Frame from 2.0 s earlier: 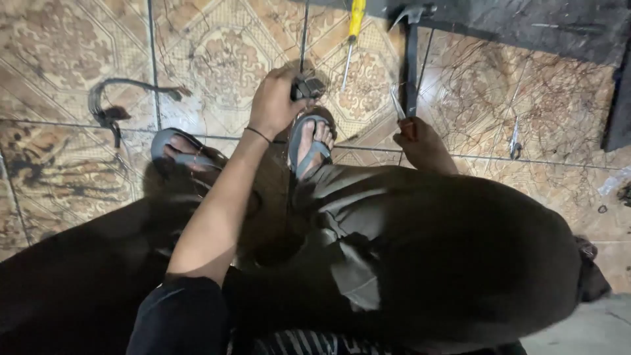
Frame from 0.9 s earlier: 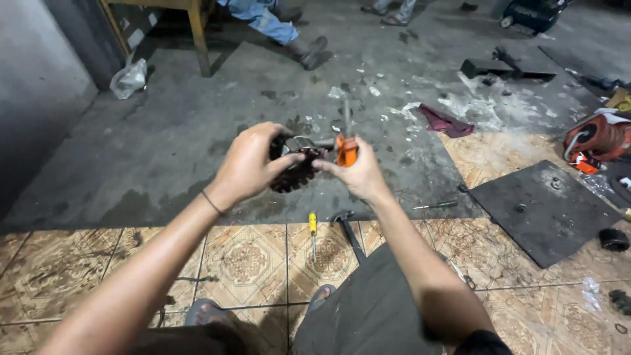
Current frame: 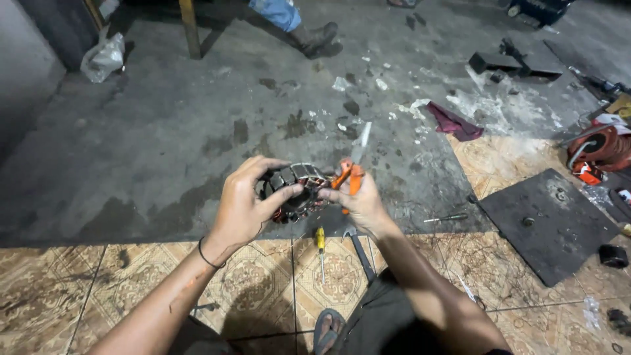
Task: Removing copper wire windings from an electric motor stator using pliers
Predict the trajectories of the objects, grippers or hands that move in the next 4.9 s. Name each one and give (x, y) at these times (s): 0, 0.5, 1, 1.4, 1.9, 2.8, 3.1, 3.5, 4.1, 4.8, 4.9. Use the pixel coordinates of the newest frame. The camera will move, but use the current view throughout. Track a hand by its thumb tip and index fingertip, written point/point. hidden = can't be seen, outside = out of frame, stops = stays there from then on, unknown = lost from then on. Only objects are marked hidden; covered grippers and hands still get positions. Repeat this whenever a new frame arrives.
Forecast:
copper-wound motor stator: (294, 191) (307, 199) (330, 211) (333, 218) (326, 215) (340, 203) (332, 192) (319, 192) (288, 171) (278, 177) (274, 176)
orange-handled long-nose pliers: (354, 168) (372, 180) (366, 188) (364, 190) (358, 191) (376, 192) (367, 187) (350, 190) (348, 187) (315, 98) (298, 108)
left hand: (297, 191)/(288, 167) (306, 196)/(301, 169) (177, 143)/(275, 160) (198, 152)/(291, 195) (270, 177)/(277, 180) (322, 179)/(290, 174) (316, 169)/(315, 187) (318, 166)/(310, 181) (287, 154)/(271, 160) (294, 168)/(260, 155) (288, 160)/(252, 154)
right hand: (318, 193)/(335, 169) (326, 198)/(351, 178) (339, 209)/(353, 195) (346, 213)/(351, 197) (329, 212)/(348, 198) (342, 204)/(359, 194) (333, 192)/(352, 184) (320, 192)/(339, 186) (307, 194)/(341, 174) (303, 127)/(316, 108) (290, 142)/(302, 119)

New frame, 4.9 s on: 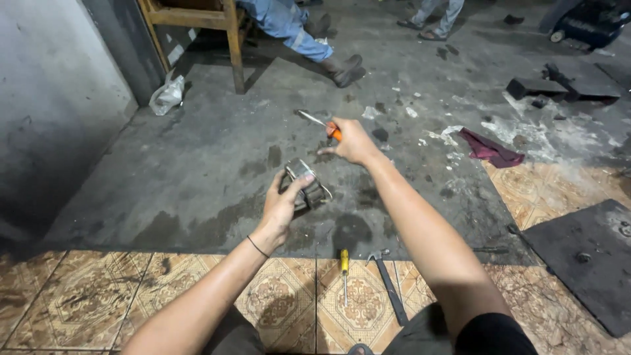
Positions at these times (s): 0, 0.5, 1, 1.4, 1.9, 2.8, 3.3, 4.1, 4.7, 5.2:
copper-wound motor stator: (306, 186) (274, 166) (263, 166) (249, 150) (272, 151) (273, 160) (281, 167) (289, 172) (293, 176) (288, 173)
orange-handled long-nose pliers: (328, 127) (361, 167) (348, 217) (354, 212) (360, 210) (358, 213) (354, 215) (353, 223) (351, 229) (349, 235)
left hand: (316, 170)/(287, 168) (282, 157)/(260, 158) (274, 154)/(232, 160) (249, 138)/(226, 142) (298, 171)/(256, 129) (289, 172)/(259, 136) (278, 169)/(278, 152) (288, 171)/(286, 160) (293, 175)/(291, 160) (286, 170)/(286, 162)
right hand: (322, 157)/(332, 136) (362, 188)/(361, 178) (350, 239)/(349, 214) (350, 231)/(350, 206) (361, 225)/(359, 219) (359, 230)/(357, 207) (358, 233)/(355, 211) (358, 240)/(354, 216) (356, 246)/(349, 223) (361, 251)/(349, 230)

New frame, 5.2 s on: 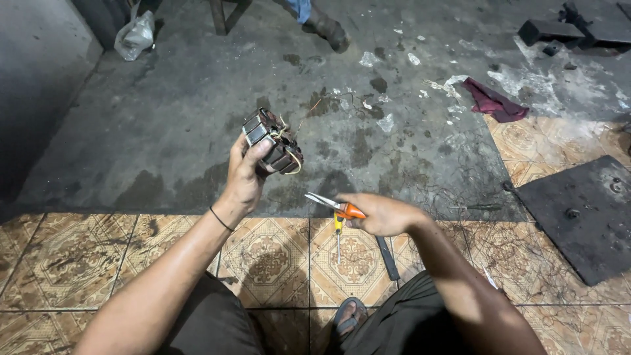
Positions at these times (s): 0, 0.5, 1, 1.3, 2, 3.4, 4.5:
copper-wound motor stator: (272, 142) (275, 145) (279, 148) (279, 148) (281, 145) (377, 173) (363, 184)
orange-handled long-nose pliers: (341, 208) (340, 219) (343, 229) (342, 230) (350, 211) (409, 154) (390, 165)
left hand: (269, 139)/(270, 128) (266, 138)/(275, 129) (272, 143)/(281, 135) (271, 142)/(281, 133) (268, 137)/(283, 136) (273, 159)/(287, 191) (309, 176)/(315, 183)
right hand: (354, 225)/(341, 203) (354, 236)/(339, 215) (356, 244)/(342, 220) (356, 245)/(341, 220) (370, 226)/(346, 210) (380, 171)/(408, 147) (365, 182)/(382, 157)

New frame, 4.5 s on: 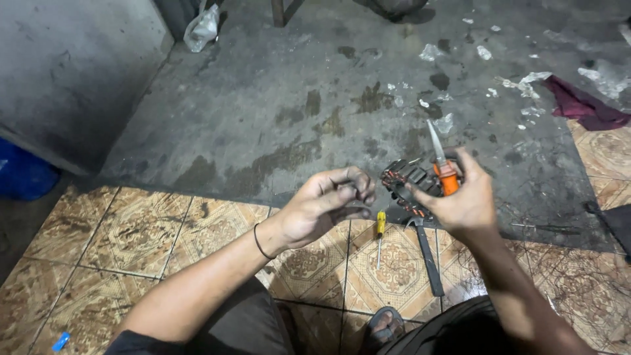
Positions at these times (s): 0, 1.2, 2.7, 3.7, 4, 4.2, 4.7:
copper-wound motor stator: (411, 188) (372, 193) (281, 326) (285, 328) (277, 338) (265, 338) (273, 320)
orange-handled long-nose pliers: (445, 169) (392, 190) (369, 328) (364, 353) outside outside outside
left hand: (352, 183)/(359, 191) (356, 175)/(372, 189) (267, 328)/(272, 311) (265, 336)/(287, 314) (231, 343)/(286, 312) (214, 344)/(274, 314) (215, 327)/(285, 305)
right hand: (414, 187)/(436, 160) (372, 210)/(388, 177) outside/(370, 321) outside/(366, 324) outside/(355, 338) outside outside

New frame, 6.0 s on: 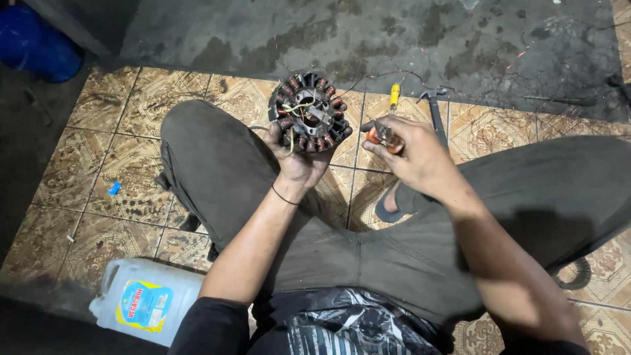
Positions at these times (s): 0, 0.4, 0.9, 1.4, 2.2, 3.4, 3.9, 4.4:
copper-wound motor stator: (309, 113) (299, 113) (308, 120) (318, 127) (308, 129) (302, 113) (293, 102) (308, 107)
orange-handled long-nose pliers: (385, 137) (374, 150) (358, 185) (356, 192) (352, 191) (353, 167) (361, 158) (360, 152)
left hand: (267, 121)/(314, 88) (253, 123)/(300, 93) (259, 128)/(290, 106) (264, 134)/(293, 112) (251, 135)/(278, 113) (276, 136)/(292, 116) (258, 88)/(296, 85) (288, 113)/(311, 100)
right hand: (374, 149)/(372, 140) (366, 173)/(376, 180) (345, 200)/(375, 206) (352, 210)/(372, 215) (341, 199)/(362, 215) (345, 176)/(357, 174) (350, 171)/(363, 166) (358, 167)/(363, 148)

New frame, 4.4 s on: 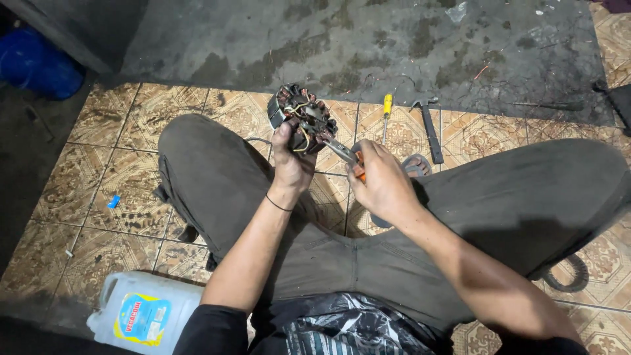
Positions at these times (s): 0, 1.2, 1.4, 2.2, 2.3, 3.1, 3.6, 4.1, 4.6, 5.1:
copper-wound motor stator: (302, 118) (312, 120) (313, 119) (315, 120) (310, 117) (319, 121) (310, 121) (315, 122) (307, 123) (298, 119)
orange-handled long-nose pliers: (353, 160) (361, 146) (364, 151) (364, 155) (362, 158) (363, 147) (367, 151) (364, 150) (360, 152) (355, 145)
left hand: (283, 125)/(305, 112) (303, 132)/(307, 109) (294, 116)/(314, 115) (321, 127)/(288, 89) (322, 130)/(282, 89) (323, 125)/(288, 102) (295, 120)/(293, 104) (302, 115)/(298, 101) (303, 116)/(301, 110) (291, 110)/(294, 112)
right hand: (351, 174)/(356, 156) (352, 155)/(362, 149) (356, 164)/(362, 149) (354, 167)/(362, 163) (351, 168)/(361, 165) (348, 166)/(357, 168) (360, 170)/(364, 154) (355, 165)/(365, 157) (356, 174)/(358, 154) (359, 165)/(351, 142)

